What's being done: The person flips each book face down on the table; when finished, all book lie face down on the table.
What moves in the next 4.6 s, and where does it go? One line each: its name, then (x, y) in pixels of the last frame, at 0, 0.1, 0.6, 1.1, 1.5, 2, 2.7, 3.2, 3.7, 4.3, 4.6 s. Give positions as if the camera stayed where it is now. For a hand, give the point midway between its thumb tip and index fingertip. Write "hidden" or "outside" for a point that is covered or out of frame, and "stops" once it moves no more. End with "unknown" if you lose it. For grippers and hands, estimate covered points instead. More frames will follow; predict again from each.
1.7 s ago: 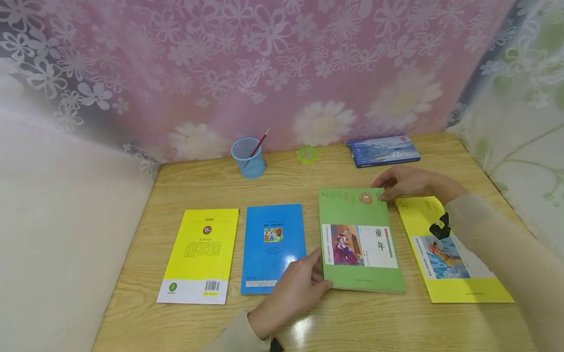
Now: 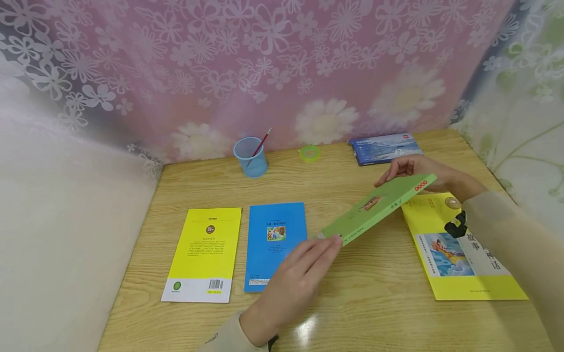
green book: (375, 206) (375, 208) (367, 215) (361, 225) (360, 232) (358, 238) (356, 243) stops
left hand: (338, 249) (340, 251) (341, 257) (343, 263) (350, 276) (350, 285) (342, 290) (319, 252) (315, 247) (317, 255) (320, 259)
right hand: (398, 186) (397, 186) (384, 192) (375, 191) (380, 200) (380, 202) (379, 207) (380, 241) (386, 252) (392, 240) (393, 235)

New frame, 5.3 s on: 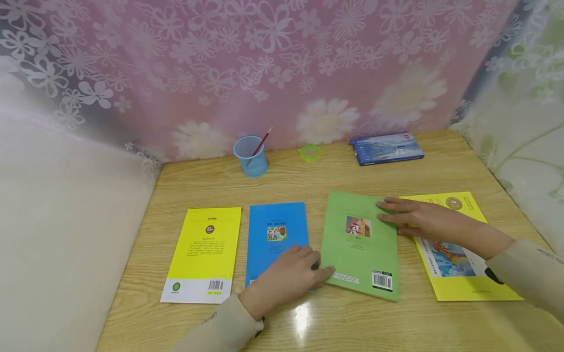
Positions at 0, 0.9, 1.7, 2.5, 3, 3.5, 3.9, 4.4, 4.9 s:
left hand: (332, 274) (349, 289) (359, 290) (427, 308) (463, 313) (461, 297) (457, 290) (456, 289) (453, 287)
right hand: (392, 225) (390, 220) (405, 218) (457, 192) (464, 196) (466, 201) (466, 200) (470, 201) (471, 202)

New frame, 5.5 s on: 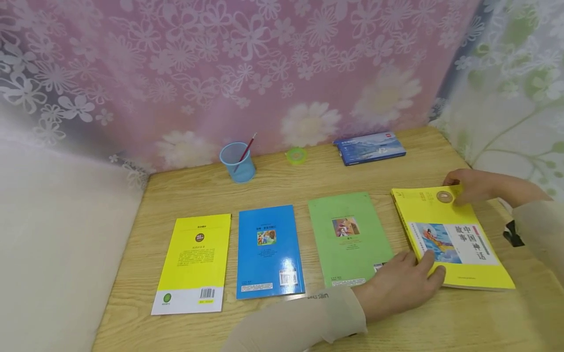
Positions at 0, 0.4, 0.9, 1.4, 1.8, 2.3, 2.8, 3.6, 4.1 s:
yellow book with blue illustration: (449, 237) (451, 236) (451, 235) (454, 219) (462, 196) (477, 199) (466, 209) (449, 224) (438, 228)
left hand: (440, 274) (439, 270) (440, 263) (453, 252) (459, 241) (473, 254) (471, 258) (467, 276) (448, 289)
right hand: (455, 196) (456, 198) (460, 196) (469, 183) (473, 170) (494, 161) unknown

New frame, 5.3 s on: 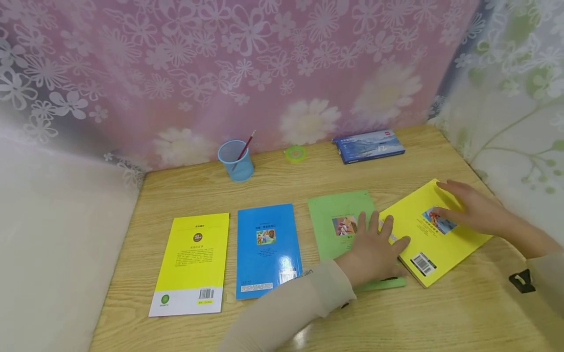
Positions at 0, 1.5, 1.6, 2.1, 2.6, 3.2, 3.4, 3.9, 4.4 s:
yellow book with blue illustration: (435, 231) (441, 234) (440, 234) (444, 233) (448, 230) stops
left hand: (415, 257) (405, 248) (404, 248) (416, 265) (432, 277) (441, 284) (441, 285) (424, 284) (342, 261)
right hand: (441, 197) (474, 219) (472, 218) (465, 209) (454, 202) (445, 197) (444, 197) (438, 202) (423, 208)

